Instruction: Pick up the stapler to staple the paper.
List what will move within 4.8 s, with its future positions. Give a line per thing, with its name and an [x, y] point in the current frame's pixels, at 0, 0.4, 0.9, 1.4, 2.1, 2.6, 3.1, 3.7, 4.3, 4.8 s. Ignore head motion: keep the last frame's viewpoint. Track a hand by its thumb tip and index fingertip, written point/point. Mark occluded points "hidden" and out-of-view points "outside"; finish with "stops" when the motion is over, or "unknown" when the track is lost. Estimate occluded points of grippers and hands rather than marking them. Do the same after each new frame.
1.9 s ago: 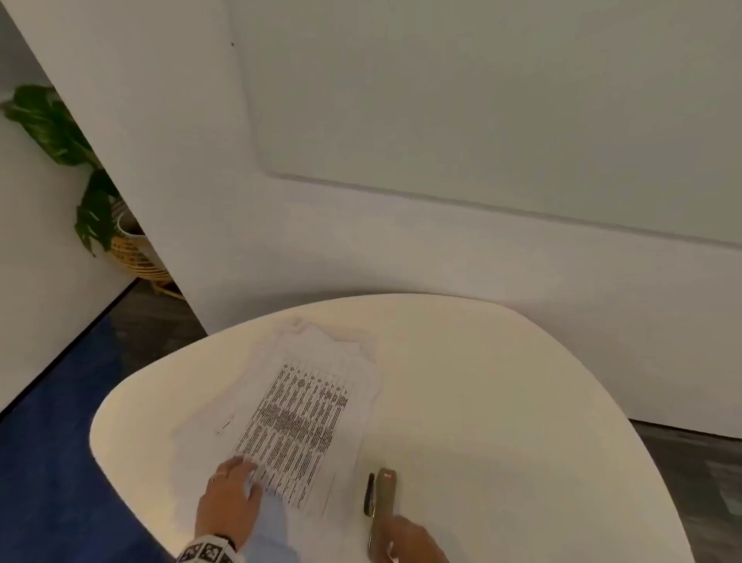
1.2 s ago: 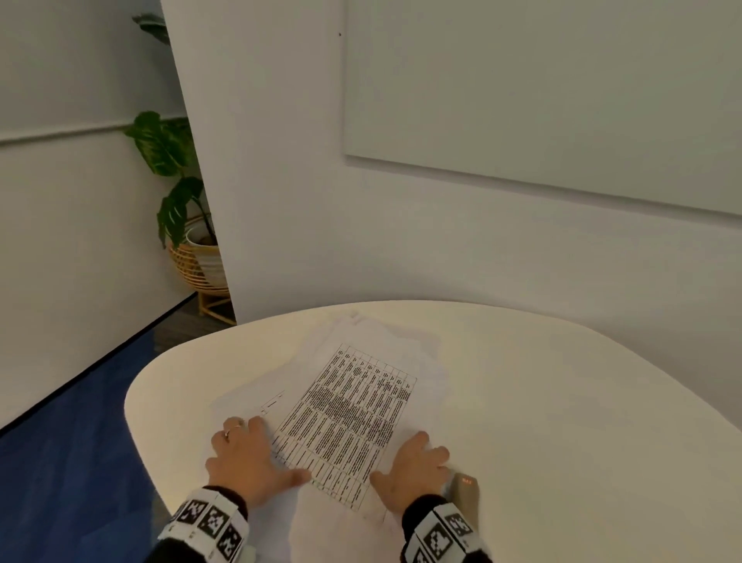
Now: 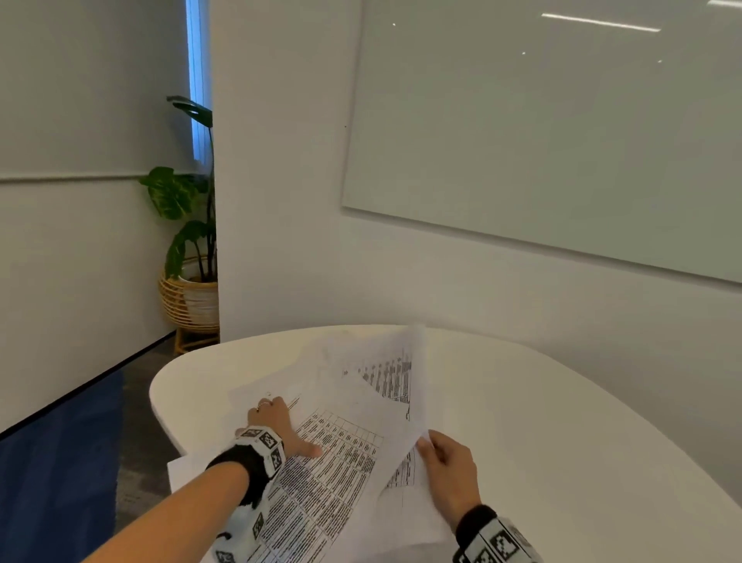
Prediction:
beige stapler: hidden hidden [468, 487] [555, 465] [491, 511] [443, 468] [437, 465] [429, 458] [422, 450] [434, 456]
set of printed sheets: [319, 488] [314, 492] [327, 488] [451, 395] [465, 562] outside outside outside outside outside
left hand: [333, 445]/[279, 407] [321, 443]/[265, 403] [321, 410]/[303, 376] [392, 338]/[381, 339] [412, 509]/[408, 456] [431, 528]/[407, 476] [438, 547]/[406, 484] [438, 555]/[406, 482] [436, 555]/[405, 486] [434, 536]/[404, 481]
right hand: [418, 440]/[412, 456] [407, 430]/[420, 418] [470, 469]/[468, 456] [551, 447]/[555, 467] [482, 499]/[491, 486] [444, 472]/[450, 453] [440, 462]/[443, 451] [436, 458]/[438, 443] [425, 452]/[431, 438] [431, 460]/[442, 446]

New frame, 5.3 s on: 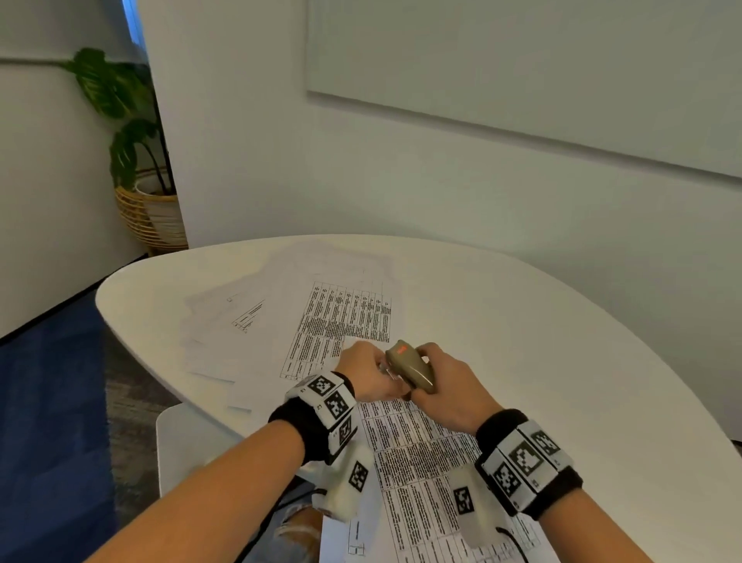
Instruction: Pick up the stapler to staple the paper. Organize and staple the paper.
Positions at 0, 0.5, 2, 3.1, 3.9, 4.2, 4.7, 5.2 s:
beige stapler: [410, 368] [410, 387] [513, 398] [554, 443] [554, 443] hidden hidden hidden
set of printed sheets: [420, 464] [420, 464] [420, 464] [417, 484] [462, 299] [465, 352] [485, 332] [488, 334]
left hand: [412, 393]/[393, 386] [372, 391]/[380, 386] [178, 408]/[185, 407] [350, 458]/[337, 414] [362, 314]/[355, 301] [390, 303]/[382, 289] [397, 283]/[401, 269] [419, 285]/[416, 254]
right hand: [406, 386]/[411, 353] [427, 390]/[409, 359] [523, 390]/[525, 381] [437, 465]/[484, 435] [514, 342]/[503, 315] [493, 349]/[498, 324] [526, 320]/[536, 315] [511, 331]/[521, 297]

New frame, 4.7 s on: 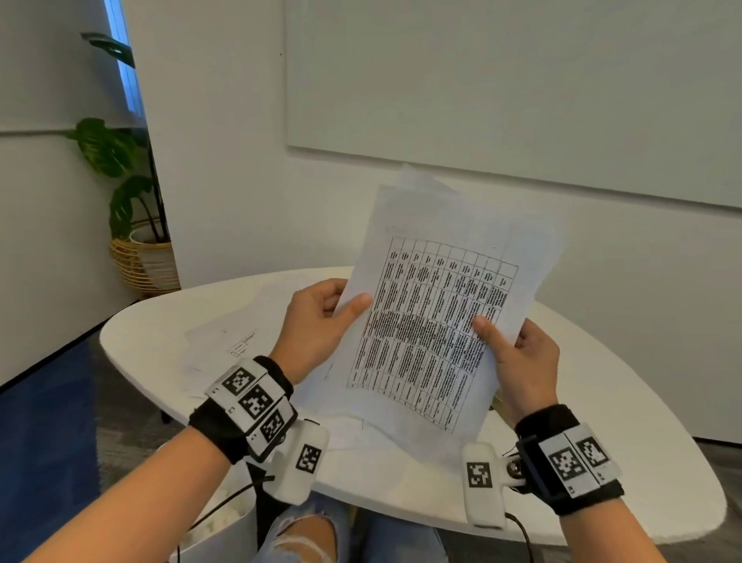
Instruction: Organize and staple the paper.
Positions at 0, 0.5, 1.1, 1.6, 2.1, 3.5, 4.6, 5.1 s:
beige stapler: hidden hidden hidden [475, 379] [489, 367] [489, 298] [463, 400] [463, 400]
set of printed sheets: [431, 325] [431, 325] [421, 338] [340, 327] [341, 379] [368, 436] [385, 277] [482, 327]
left hand: [366, 297]/[369, 285] [382, 296]/[379, 272] [374, 297]/[372, 289] [311, 278]/[309, 278] [332, 294]/[322, 295] [389, 359]/[383, 348] [325, 238]/[326, 231] [319, 396]/[300, 368]
right hand: [474, 320]/[483, 316] [457, 327]/[469, 303] [446, 340]/[455, 325] [466, 391]/[479, 372] [478, 359]/[498, 355] [484, 259]/[475, 279] [442, 329]/[437, 327] [544, 365]/[529, 362]

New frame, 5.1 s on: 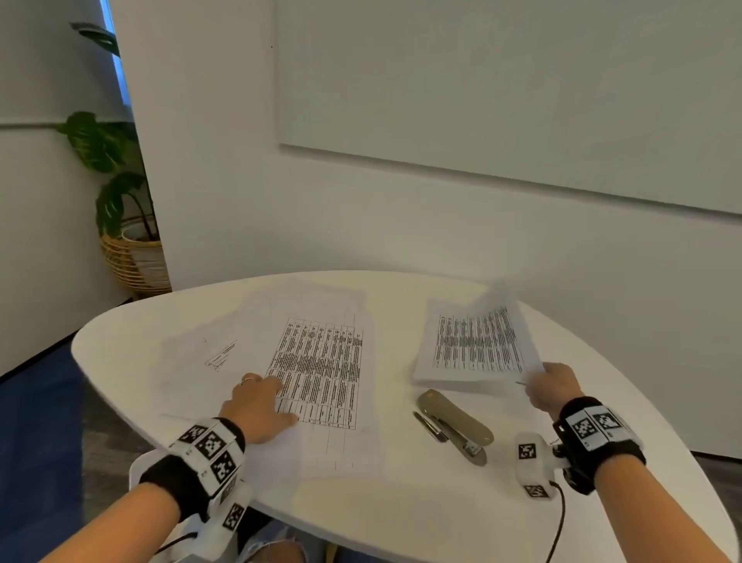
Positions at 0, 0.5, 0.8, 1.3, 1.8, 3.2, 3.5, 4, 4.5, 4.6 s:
beige stapler: [454, 425] [454, 425] [454, 425] [454, 425] [454, 425] [411, 409] [404, 411] [378, 389] [375, 385] [375, 383]
set of printed sheets: [317, 373] [317, 373] [317, 373] [317, 373] [311, 375] [382, 462] [388, 473] stops
left hand: [298, 416]/[280, 384] [295, 424]/[250, 387] [292, 426]/[233, 385] [294, 430]/[226, 392] [291, 434]/[253, 394] [351, 447]/[337, 391] [356, 476]/[351, 425] [369, 469]/[361, 400] stops
right hand: [543, 386]/[526, 382] [519, 381]/[534, 374] [419, 388]/[425, 379] [341, 424]/[367, 423] [358, 438]/[359, 424] [413, 399]/[418, 401] [410, 410]/[415, 403] [380, 390]/[392, 377] [386, 389]/[388, 375] [384, 388]/[388, 374]

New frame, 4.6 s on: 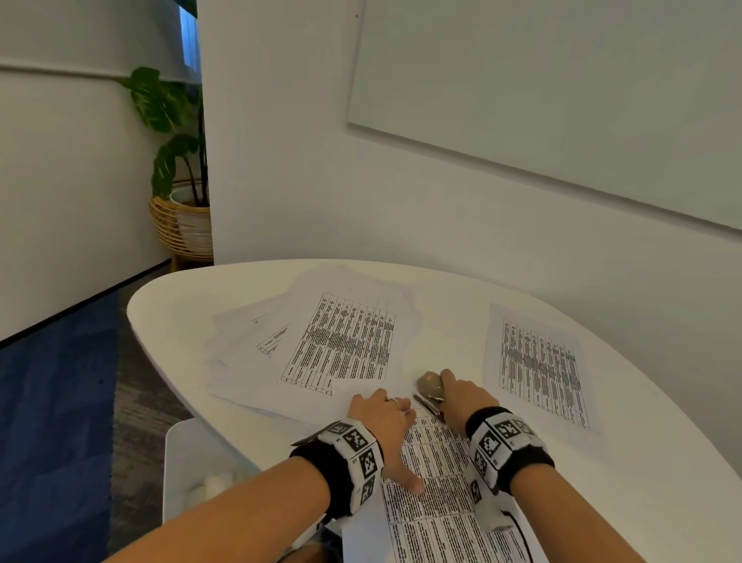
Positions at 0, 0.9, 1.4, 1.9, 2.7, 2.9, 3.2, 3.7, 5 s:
beige stapler: [431, 392] [421, 385] [422, 377] [434, 387] [433, 432] [444, 438] [443, 438] [437, 434] [408, 430]
set of printed sheets: [441, 497] [430, 490] [420, 482] [421, 480] [431, 493] [431, 493] [431, 493] [431, 493] [447, 546]
left hand: [423, 486]/[412, 408] [419, 488]/[404, 415] [420, 485]/[401, 416] [419, 473]/[411, 406] [367, 400]/[369, 399] [219, 352]/[231, 354] [183, 445]/[193, 444] [269, 408]/[271, 377] [398, 515]/[394, 446]
right hand: [439, 399]/[442, 383] [430, 382]/[434, 378] [423, 374]/[432, 374] [429, 381]/[441, 381] [438, 442]/[431, 418] [446, 449]/[444, 427] [444, 444]/[443, 418] [430, 437]/[438, 421] [407, 432]/[412, 415]

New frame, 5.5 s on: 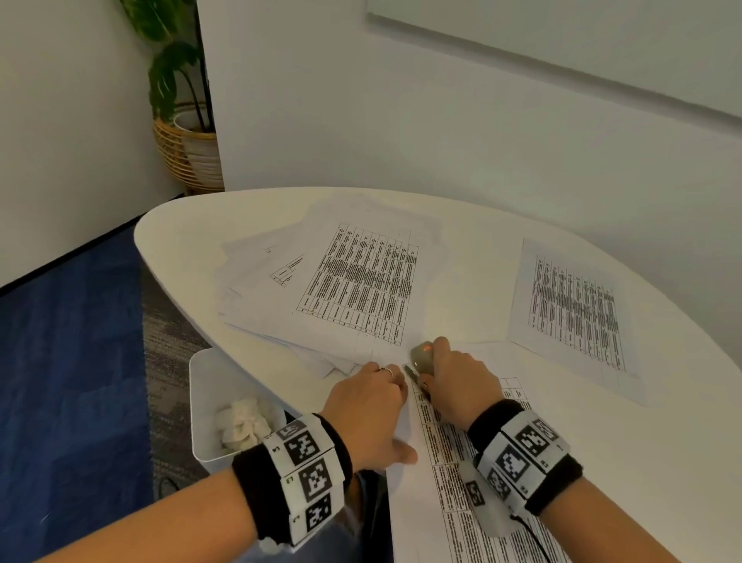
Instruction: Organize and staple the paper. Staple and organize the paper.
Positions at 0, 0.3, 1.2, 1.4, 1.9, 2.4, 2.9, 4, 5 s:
beige stapler: [422, 364] [419, 360] [406, 343] [408, 333] [438, 367] [535, 375] [578, 411] [613, 428] [613, 428]
set of printed sheets: [470, 482] [462, 477] [470, 484] [475, 482] [495, 490] [495, 490] [495, 490] [493, 515] [701, 332]
left hand: [425, 450]/[407, 383] [422, 446]/[409, 377] [423, 450]/[410, 381] [426, 447]/[412, 376] [440, 409]/[424, 376] [259, 305]/[261, 296] [220, 354]/[209, 340] [414, 442]/[374, 367] [528, 191]/[488, 129]
right hand: [424, 366]/[432, 348] [426, 363]/[431, 352] [410, 346]/[416, 331] [408, 336]/[423, 328] [442, 385]/[432, 345] [533, 385]/[531, 362] [575, 386]/[592, 373] [487, 462]/[536, 439] [677, 281]/[724, 256]

